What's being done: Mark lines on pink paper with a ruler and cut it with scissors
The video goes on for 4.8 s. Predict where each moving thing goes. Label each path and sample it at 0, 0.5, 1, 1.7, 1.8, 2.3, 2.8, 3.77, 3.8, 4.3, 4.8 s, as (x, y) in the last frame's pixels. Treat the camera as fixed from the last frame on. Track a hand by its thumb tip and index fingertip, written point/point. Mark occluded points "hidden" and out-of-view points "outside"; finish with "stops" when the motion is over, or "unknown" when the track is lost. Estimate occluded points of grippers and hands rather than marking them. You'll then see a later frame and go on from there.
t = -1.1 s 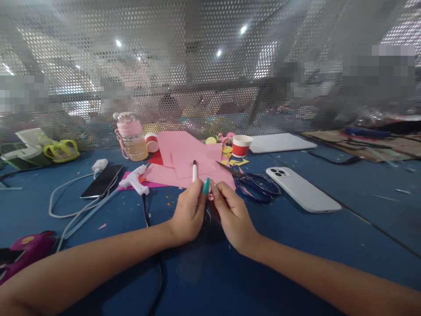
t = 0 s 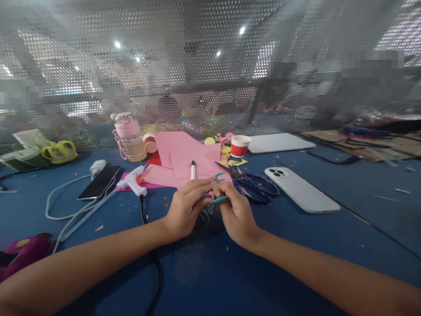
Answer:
small rolled pink paper piece: (211, 194) (208, 188) (209, 189) (211, 192) (212, 190) (212, 196) (213, 199) (213, 194) (213, 194) (204, 186) (203, 185)
left hand: (213, 198)/(220, 187) (206, 188)/(212, 176) (213, 194)/(209, 186) (218, 204)/(211, 191) (215, 199)/(208, 184) (208, 192)/(205, 204) (210, 195)/(208, 205) (217, 197)/(219, 197) (217, 197)/(220, 200) (208, 190)/(213, 178) (211, 191)/(212, 180)
right hand: (217, 193)/(217, 203) (228, 176)/(219, 189) (216, 182)/(209, 194) (209, 186)/(214, 200) (211, 184)/(217, 200) (212, 191)/(218, 208) (213, 194)/(218, 210) (221, 195)/(219, 205) (221, 195)/(219, 205) (222, 178)/(222, 192) (222, 174)/(223, 191)

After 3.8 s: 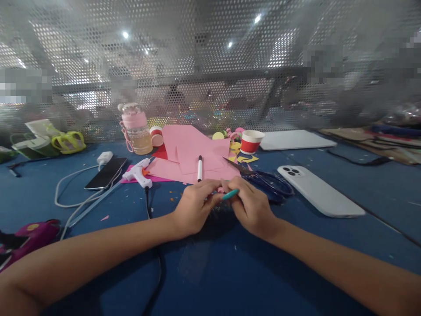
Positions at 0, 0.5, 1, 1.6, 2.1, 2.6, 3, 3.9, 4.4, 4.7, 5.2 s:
small rolled pink paper piece: (221, 190) (211, 181) (210, 179) (207, 181) (206, 178) (206, 178) (211, 188) (214, 192) (214, 193) (212, 192) hidden
left hand: (225, 193)/(228, 196) (216, 185)/(221, 173) (219, 186)/(220, 175) (222, 189)/(212, 178) (220, 184)/(206, 180) (215, 182)/(213, 174) (213, 191)/(216, 193) (210, 193)/(208, 195) (213, 193)/(210, 194) stops
right hand: (230, 191)/(228, 201) (233, 173)/(231, 188) (232, 169)/(232, 187) (228, 174)/(229, 193) (227, 176)/(228, 194) (226, 176)/(230, 198) (214, 187)/(223, 199) (217, 181)/(222, 196) (216, 181)/(220, 195) (230, 170)/(227, 187) (212, 186)/(218, 201)

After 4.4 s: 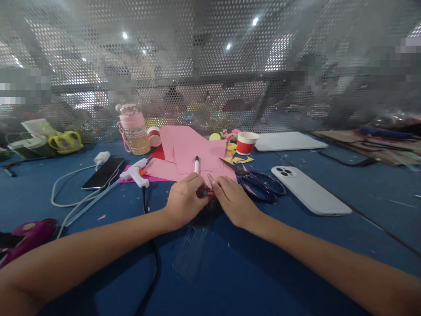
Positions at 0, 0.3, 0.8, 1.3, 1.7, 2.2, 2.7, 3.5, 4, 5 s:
small rolled pink paper piece: (209, 192) (208, 192) hidden hidden hidden hidden (211, 195) (202, 198) stops
square pink paper sheet: (201, 157) (201, 157) (201, 157) (201, 157) (201, 157) (201, 157) (201, 157) (201, 157) (204, 151) (211, 133)
left hand: (208, 193)/(205, 194) (208, 194)/(204, 191) (210, 193)/(206, 192) (210, 197)/(210, 192) (209, 190)/(208, 193) (208, 192)/(211, 200) (215, 198)/(212, 184) (172, 171)/(174, 169) unknown
right hand: (211, 181)/(215, 194) (224, 170)/(221, 187) (207, 186)/(212, 200) (213, 182)/(217, 198) (210, 188)/(217, 204) (210, 189)/(209, 204) (213, 185)/(214, 201) (203, 191)/(203, 196) (193, 204)/(186, 194) (228, 154)/(227, 149)

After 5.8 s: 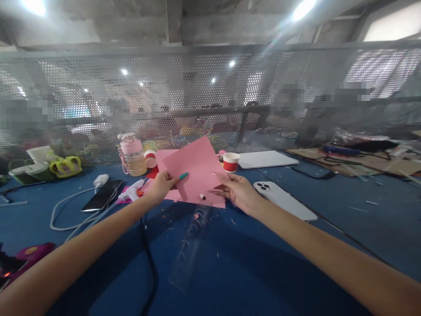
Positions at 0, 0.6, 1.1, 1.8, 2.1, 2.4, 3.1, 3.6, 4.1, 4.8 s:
square pink paper sheet: (195, 169) (191, 170) (182, 164) (160, 136) (148, 127) (149, 126) (161, 141) (163, 145) stops
large blue-handled scissors: (237, 196) (237, 196) (235, 194) (243, 171) (238, 178) (237, 182) (234, 195) (233, 198) stops
left hand: (189, 175)/(183, 166) (188, 184)/(191, 171) (179, 178)/(183, 165) (157, 164)/(163, 145) (149, 159)/(157, 140) (152, 158)/(160, 140) (161, 166)/(169, 149) (160, 168)/(171, 151) stops
right hand: (214, 176)/(212, 173) (217, 176)/(217, 178) (236, 205)/(238, 193) (253, 165)/(239, 186) (254, 172)/(229, 188) (235, 188)/(233, 197) (238, 201)/(230, 209) (236, 205)/(233, 212) stops

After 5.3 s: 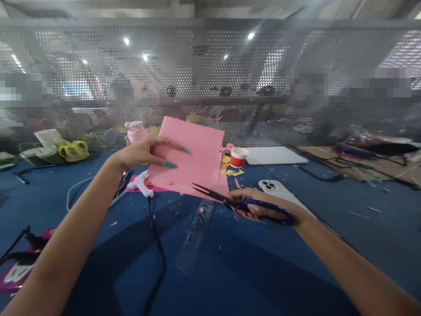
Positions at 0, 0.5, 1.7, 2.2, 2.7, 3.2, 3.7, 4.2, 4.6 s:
square pink paper sheet: (186, 154) (187, 155) (189, 156) (190, 158) (190, 157) (189, 156) (186, 149) (180, 143) (182, 147)
large blue-handled scissors: (243, 205) hidden (243, 206) (242, 207) (241, 206) (240, 206) (238, 200) (248, 182) (247, 185)
left hand: (173, 166)/(183, 150) (173, 166)/(184, 150) (173, 166)/(184, 151) (174, 168)/(186, 153) (173, 167)/(185, 152) (173, 166)/(184, 151) (173, 162)/(182, 146) (176, 155)/(181, 138) (174, 156)/(177, 142)

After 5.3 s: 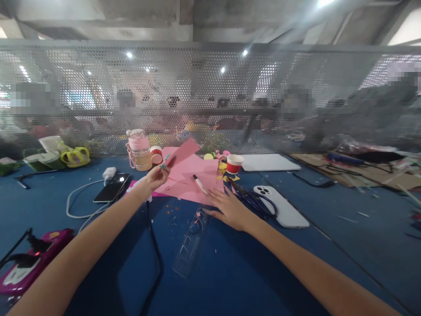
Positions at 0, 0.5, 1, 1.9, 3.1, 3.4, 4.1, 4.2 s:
square pink paper sheet: (180, 155) (183, 149) (187, 171) (186, 167) (197, 218) (192, 223) (192, 220) (198, 224)
white marker with black tip: (200, 184) (206, 182) (215, 183) (219, 183) (228, 177) (230, 176) (229, 189) (229, 191)
left hand: (171, 160)/(176, 155) (190, 178)/(190, 150) (183, 188)/(184, 172) (194, 181)/(191, 158) (194, 246)/(192, 218) (181, 240)/(177, 208) (209, 268)/(212, 227) (214, 267)/(218, 234)
right hand: (205, 211)/(199, 195) (209, 203)/(206, 191) (217, 196)/(215, 194) (220, 197)/(219, 189) (234, 188)/(224, 177) (228, 193)/(217, 181) (220, 199)/(212, 185) (219, 202)/(212, 185)

